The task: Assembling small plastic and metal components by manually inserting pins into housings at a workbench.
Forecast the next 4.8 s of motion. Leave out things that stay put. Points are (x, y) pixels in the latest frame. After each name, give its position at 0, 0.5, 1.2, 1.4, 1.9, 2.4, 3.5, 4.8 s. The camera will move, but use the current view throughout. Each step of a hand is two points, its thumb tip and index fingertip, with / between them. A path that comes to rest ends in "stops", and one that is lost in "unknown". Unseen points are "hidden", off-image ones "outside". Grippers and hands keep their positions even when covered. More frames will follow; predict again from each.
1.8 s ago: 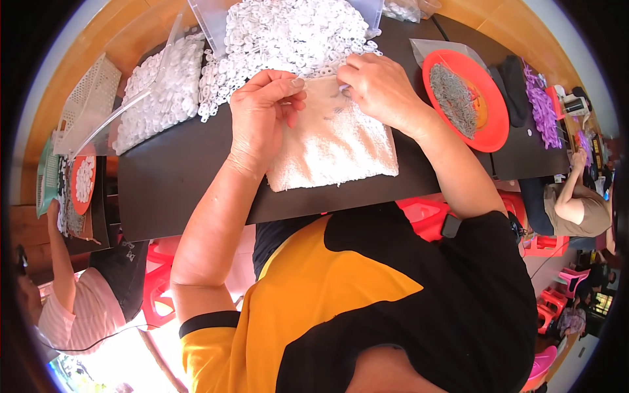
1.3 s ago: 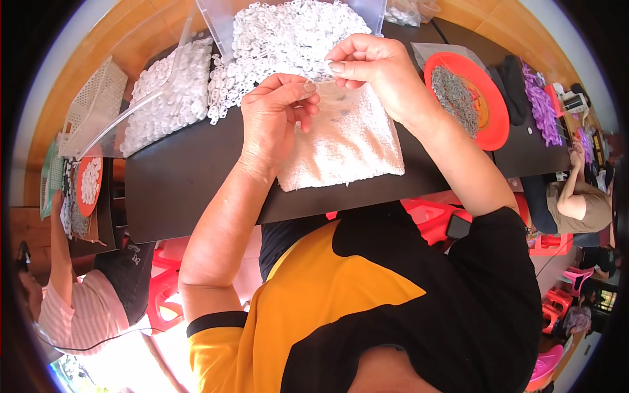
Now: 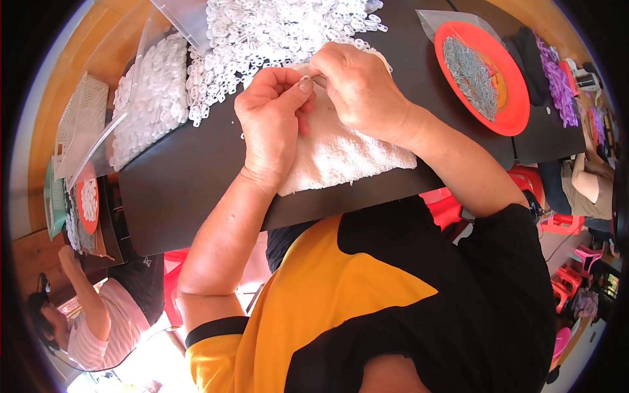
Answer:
small white plastic housing: (306, 79) (297, 67) (306, 68) (311, 61) (322, 83) (317, 83) (315, 79) (311, 94)
left hand: (308, 81)/(307, 82) (291, 71)/(293, 74) (296, 73)/(297, 72) (307, 75)/(302, 67) (334, 98)/(321, 69) (325, 95)/(317, 74) (325, 90)/(309, 67) (331, 108)/(308, 85)
right hand: (321, 87)/(317, 75) (328, 57)/(324, 49) (319, 67)/(306, 59) (324, 57)/(311, 45) (337, 75)/(306, 40) (329, 79)/(303, 49) (322, 66)/(325, 80) (313, 86)/(324, 103)

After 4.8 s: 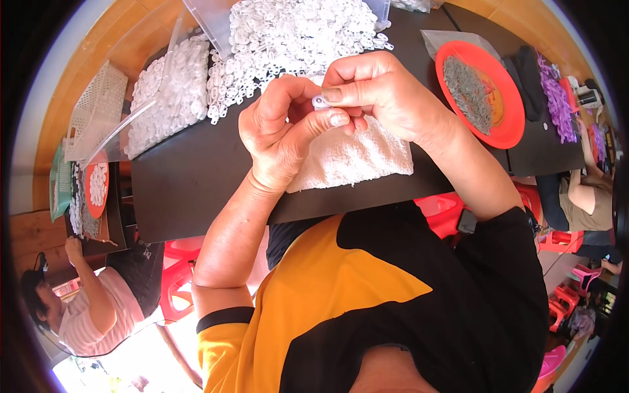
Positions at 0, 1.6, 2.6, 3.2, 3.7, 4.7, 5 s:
small white plastic housing: (320, 101) (328, 101) (339, 62) (327, 72) (321, 78) stops
left hand: (337, 115)/(318, 93) (322, 104)/(319, 101) (338, 121)/(331, 115) (318, 73)/(322, 71) (311, 78)/(319, 75) (315, 86)/(314, 76) (315, 86)/(314, 75)
right hand: (323, 94)/(331, 110) (340, 97)/(341, 93) (340, 64)/(342, 62) (331, 74)/(335, 73) (331, 77)/(333, 79) (340, 84)/(336, 80) (341, 83)/(338, 79)

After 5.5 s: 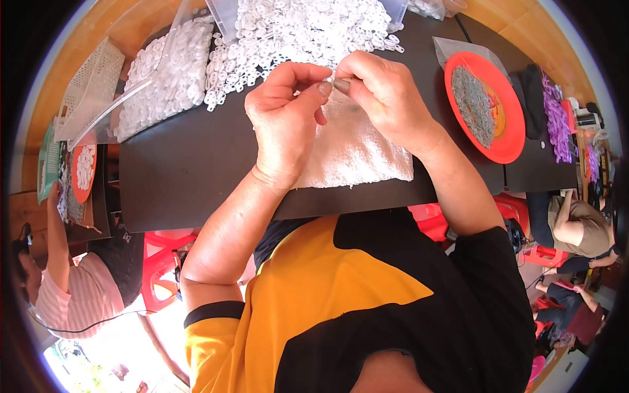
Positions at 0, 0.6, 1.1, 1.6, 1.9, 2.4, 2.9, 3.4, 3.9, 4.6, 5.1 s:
left hand: (327, 85)/(327, 74) (323, 82)/(325, 73) (322, 76)/(321, 68) (327, 80)/(329, 81) (324, 78)/(326, 80) (323, 78)/(325, 77) (321, 78)/(323, 79) (327, 79)/(328, 80) (326, 82)/(327, 84) (324, 83)/(325, 86) (323, 85)/(324, 90)
right hand: (349, 83)/(346, 77) (347, 78)/(343, 74) (350, 76)/(343, 71) (352, 80)/(345, 76) (347, 79)/(338, 75) (350, 82)/(339, 75) (351, 80)/(345, 73) (352, 78)/(347, 74) (346, 81)/(340, 75) (347, 86)/(339, 78) (344, 90)/(335, 83)

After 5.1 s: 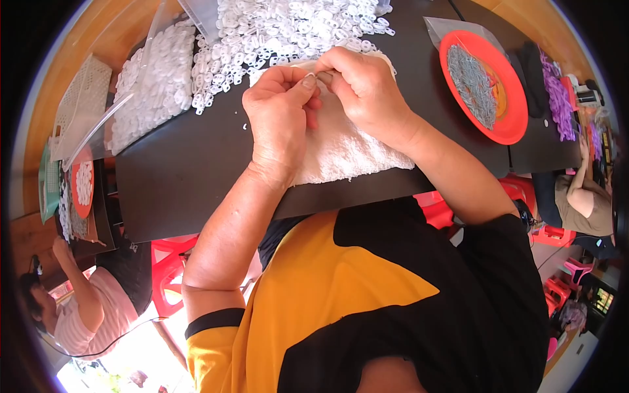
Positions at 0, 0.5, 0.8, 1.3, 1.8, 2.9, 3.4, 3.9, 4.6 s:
small white plastic housing: (311, 76) (312, 73) (314, 75) (312, 73) (340, 77) hidden hidden (303, 62) (316, 53)
thin metal pin: hidden hidden hidden (316, 64) (349, 72) hidden hidden hidden hidden
left hand: (311, 75)/(313, 80) (310, 74)/(312, 79) (312, 77)/(314, 81) (313, 74)/(315, 79) (334, 81)/(339, 82) (264, 56)/(273, 55) (275, 59)/(280, 60) (298, 65)/(301, 67) (312, 66)/(309, 60)
right hand: (333, 79)/(323, 73) (334, 71)/(328, 67) (332, 73)/(327, 71) (327, 64)/(325, 63) (302, 45)/(295, 40) (319, 73)/(320, 70) (316, 75)/(319, 70) (325, 48)/(319, 47) (331, 49)/(321, 45)

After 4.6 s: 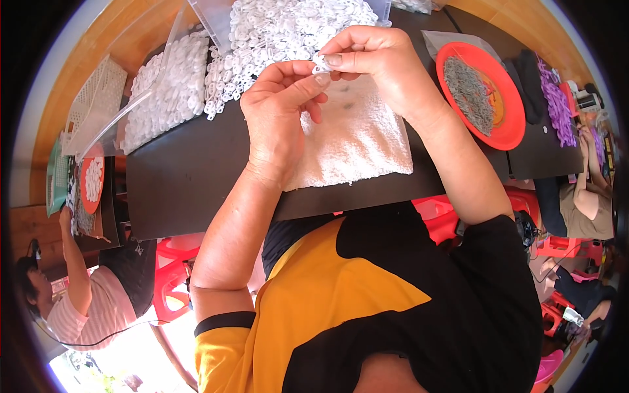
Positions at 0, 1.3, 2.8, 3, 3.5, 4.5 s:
small white plastic housing: (320, 65) (330, 86) (333, 101) (331, 105) (334, 90) hidden
left hand: (317, 76)/(313, 71) (347, 100)/(331, 80) (355, 112)/(334, 96) (355, 117)/(332, 105) (352, 102)/(333, 85) (125, 73)/(111, 70)
right hand: (333, 61)/(325, 57) (332, 79)/(341, 91) (339, 88)/(339, 104) (340, 93)/(339, 108) (343, 80)/(336, 91) (360, 80)/(351, 80)

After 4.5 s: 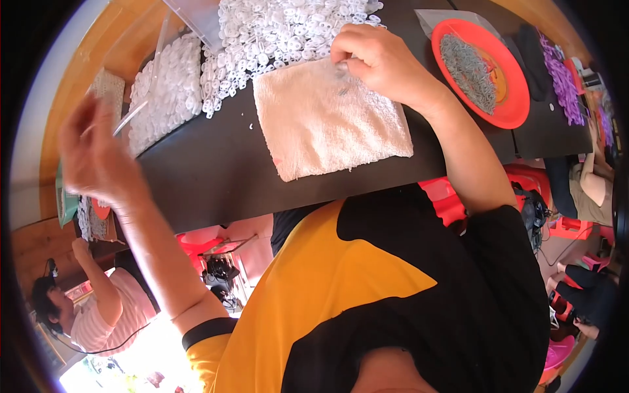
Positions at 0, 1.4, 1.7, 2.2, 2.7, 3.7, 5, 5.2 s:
small white plastic housing: hidden (315, 75) (329, 71) (340, 83) (331, 87) (319, 80) (332, 82) (329, 83)
left hand: (111, 95)/(98, 93) (305, 74)/(309, 79) (298, 74)/(304, 80) (307, 82)/(307, 77) (317, 84)/(318, 88) (319, 86)/(313, 80) (259, 70)/(262, 68) (274, 61)/(276, 60)
right hand: (348, 65)/(339, 65) (330, 73)/(324, 69) (336, 65)/(331, 58) (347, 77)/(346, 75) (339, 80)/(337, 74) (330, 74)/(330, 72) (335, 77)/(333, 73) (336, 79)/(334, 74)

